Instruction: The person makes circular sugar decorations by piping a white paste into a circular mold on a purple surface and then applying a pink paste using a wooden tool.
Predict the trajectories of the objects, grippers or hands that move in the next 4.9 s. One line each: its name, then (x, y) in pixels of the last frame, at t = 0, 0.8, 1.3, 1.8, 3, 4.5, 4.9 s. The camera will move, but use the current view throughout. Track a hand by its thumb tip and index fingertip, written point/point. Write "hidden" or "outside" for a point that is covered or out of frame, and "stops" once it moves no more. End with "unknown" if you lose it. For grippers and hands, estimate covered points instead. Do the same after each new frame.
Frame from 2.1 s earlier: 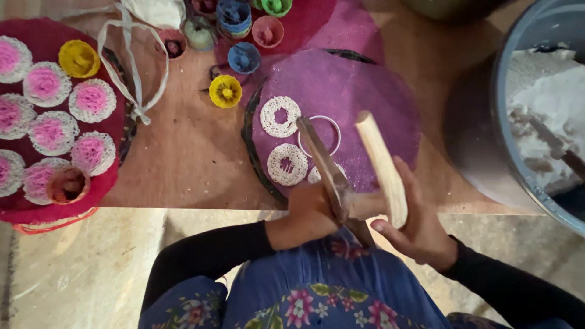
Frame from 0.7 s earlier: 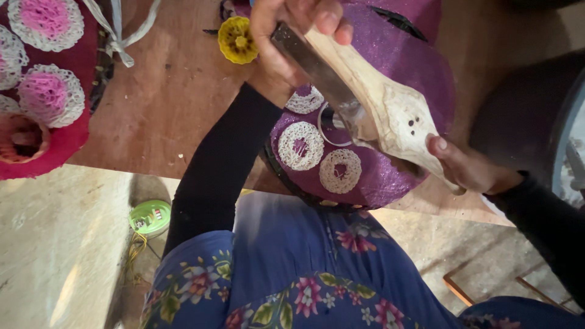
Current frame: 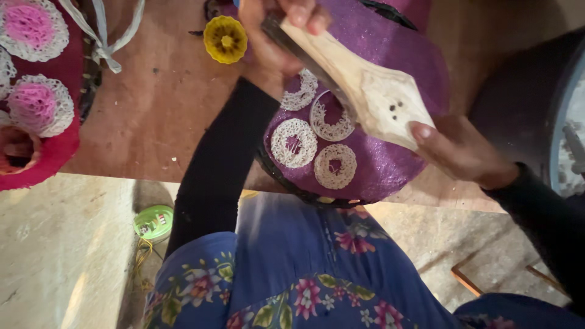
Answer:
light wooden plunger with crossbar handle: (384, 102) (419, 99) (324, 84) (309, 68) (423, 146) (437, 141) (339, 82)
dark wooden press barrel with handles: (336, 91) (360, 83) (237, 87) (241, 82) (389, 141) (391, 122) (273, 87)
white ring mold: (333, 116) hidden hidden (343, 122) (394, 156) (394, 156) (388, 151)
left hand: outside/(284, 12) (375, 120)/(388, 76) (326, 117)/(313, 74) (322, 104)/(310, 73) (360, 25)/(365, 62) (416, 163)/(434, 130) (361, 124)/(363, 104)
right hand: (419, 125)/(416, 148) (474, 122)/(421, 128) (326, 133)/(326, 108) (355, 140)/(368, 96) (439, 169)/(420, 197) (487, 167)/(446, 179) (366, 177)/(390, 124)

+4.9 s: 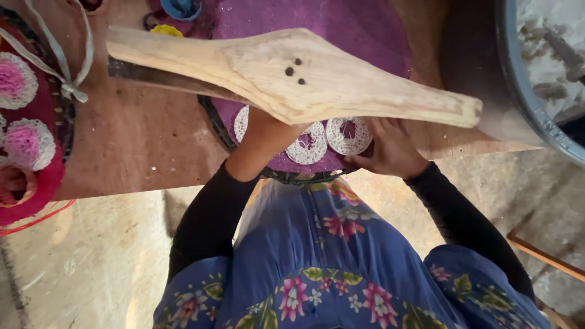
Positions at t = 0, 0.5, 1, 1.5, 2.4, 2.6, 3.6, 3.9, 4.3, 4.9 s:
light wooden plunger with crossbar handle: (288, 75) (267, 72) (254, 72) (256, 69) (262, 71) (248, 68) (243, 53) (317, 119) (430, 109) (517, 65)
dark wooden press barrel with handles: (224, 95) (223, 97) (211, 99) (226, 99) (242, 104) (234, 106) (196, 87) (249, 130) (346, 179) (321, 166)
white ring mold: (349, 133) (364, 110) (371, 106) (360, 76) (358, 114) stops
round woven tray with purple cloth: (306, 82) (306, 82) (306, 82) (306, 82) (306, 82) (320, 75) (317, 93) stops
left hand: (321, 111)/(318, 91) (311, 106)/(300, 79) (298, 104)/(285, 77) (298, 101)/(284, 72) (300, 101)/(285, 73) (293, 99)/(278, 73) (290, 93)/(274, 60) (337, 122)/(338, 103) (335, 133)/(343, 114) (338, 185)/(350, 153)
right hand: (347, 163)/(359, 104) (380, 100)/(380, 53) (371, 76)/(372, 60) (374, 72)/(372, 63) (392, 120)/(388, 106) (418, 76)/(423, 66) (363, 175)/(354, 185) (436, 145)/(432, 134) (427, 34)/outside outside

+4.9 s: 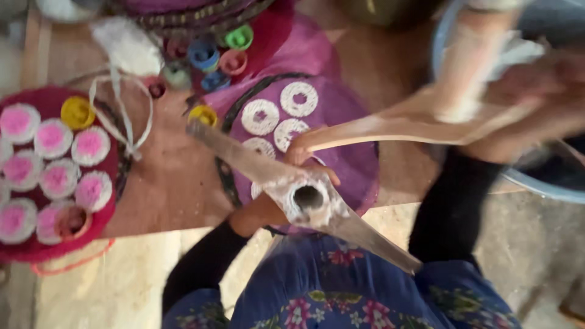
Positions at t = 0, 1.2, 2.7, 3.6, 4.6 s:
light wooden plunger with crossbar handle: (452, 117) (254, 118) (263, 62) (213, 28) (417, 136)
dark wooden press barrel with handles: (307, 197) (249, 193) (323, 141) (237, 100) (307, 154)
wooden-handled knife: hidden (538, 100) (358, 135) (516, 128) (512, 103)
left hand: (321, 212)/(331, 187) (250, 160)/(242, 138) (325, 88)/(320, 86) (257, 64)/(227, 63) (325, 163)/(312, 140)
right hand: (523, 87)/(515, 78) (503, 81)/(494, 73) (382, 155)/(383, 128) (518, 148)/(514, 143) (405, 166)/(436, 101)

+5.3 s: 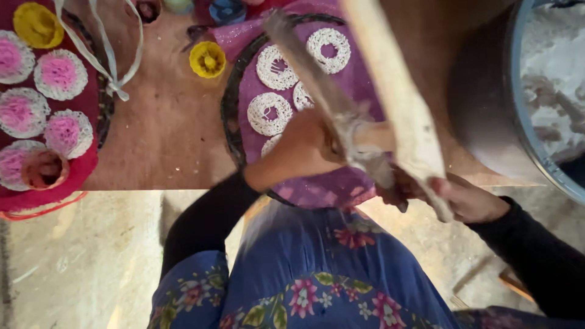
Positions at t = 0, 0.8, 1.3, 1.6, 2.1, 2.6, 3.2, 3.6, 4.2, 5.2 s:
light wooden plunger with crossbar handle: (407, 128) (363, 139) (378, 140) (357, 131) (404, 128) (312, 76) (320, 82) (322, 81) (327, 79) (354, 152)
dark wooden press barrel with handles: (347, 137) (327, 146) (343, 149) (322, 134) (360, 136) (293, 116) (300, 120) (300, 117) (305, 113) (327, 167)
white ring mold: (322, 149) (322, 149) (322, 149) (322, 149) (322, 149) (330, 146) (329, 146) (333, 146) (343, 175) (315, 168)
left hand: (356, 155)/(356, 118) (242, 45)/(262, 66) (262, 62)/(280, 71) (239, 49)/(261, 62) (263, 70)/(276, 69) (326, 120)/(316, 94) (324, 122)/(318, 99) (326, 124)/(318, 100) (334, 125)/(327, 99) (235, 73)/(254, 101)
right hand: (428, 192)/(394, 167) (403, 164)/(393, 181) (408, 161)/(421, 192) (386, 156)/(395, 171) (424, 160)/(422, 172) (348, 161)/(352, 141) (327, 170)/(337, 128) (337, 169)/(344, 130) (338, 201)/(362, 159) (395, 168)/(384, 196)

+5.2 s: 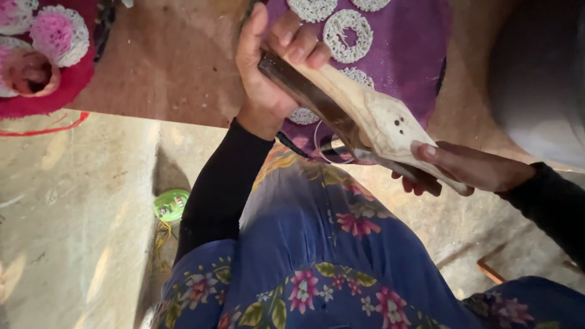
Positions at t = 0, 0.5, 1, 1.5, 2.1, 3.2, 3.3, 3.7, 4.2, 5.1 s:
light wooden plunger with crossbar handle: (384, 123) (378, 122) (362, 111) (414, 103) (327, 53) outside outside outside (498, 27) (492, 112)
dark wooden press barrel with handles: (349, 137) (344, 138) (318, 109) (373, 110) (298, 88) outside outside outside outside (488, 75)
white ring mold: (335, 142) (335, 142) (335, 142) (335, 142) (353, 141) (327, 80) stops
round woven tray with purple cloth: (352, 69) (352, 69) (352, 69) (352, 69) (352, 69) (352, 69) (352, 69) (364, 50) (325, 76) (366, 21)
left hand: (253, 7)/(274, 48) (253, 29)/(262, 61) (240, 16)/(248, 48) (328, 91)/(357, 59) (360, 97)/(352, 68) (305, 150)/(300, 146) (296, 162)/(300, 161) (302, 146)/(309, 154) (219, 114)/(227, 115) outside
right hand: (425, 146)/(402, 174) (405, 145)/(430, 185) (388, 139)/(416, 163) (448, 135)/(460, 170) (352, 168)/(340, 112) (461, 47)/(489, 11) (479, 2)/outside outside (436, 76)/(445, 62) (429, 129)/(447, 125)

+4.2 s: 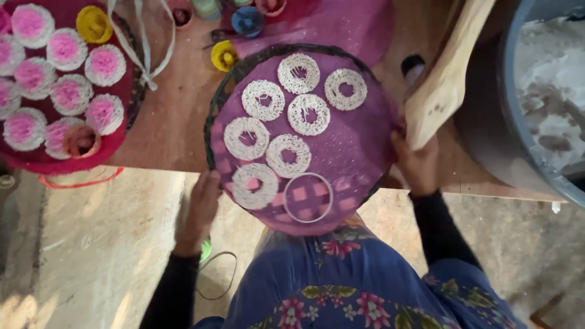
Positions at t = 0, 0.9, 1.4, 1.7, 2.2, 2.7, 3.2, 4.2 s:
light wooden plunger with crossbar handle: (439, 96) (443, 165) (350, 181) (380, 132) (553, 138) (250, 81) (242, 88) (291, 21)
dark wooden press barrel with handles: (414, 73) (433, 134) (306, 143) (316, 168) (333, 185) (212, 193) (227, 193) (335, 108)
round woven tray with purple cloth: (302, 139) (329, 97) (359, 113) stops
wooden-handled knife: outside outside outside outside outside outside outside (558, 130)
left hand: (216, 172)/(223, 172) (250, 52)/(246, 45) (344, 155)/(349, 137) (308, 177)/(320, 151) (336, 205)/(353, 176) (285, 155)/(283, 122) (219, 150)/(197, 127) (342, 65)/(326, 59)
right hand: (397, 135)/(403, 124) (392, 180)/(407, 177) (430, 87)/(422, 69) (363, 116)/(389, 81) (490, 96)/(510, 82) outside outside outside/(582, 130)

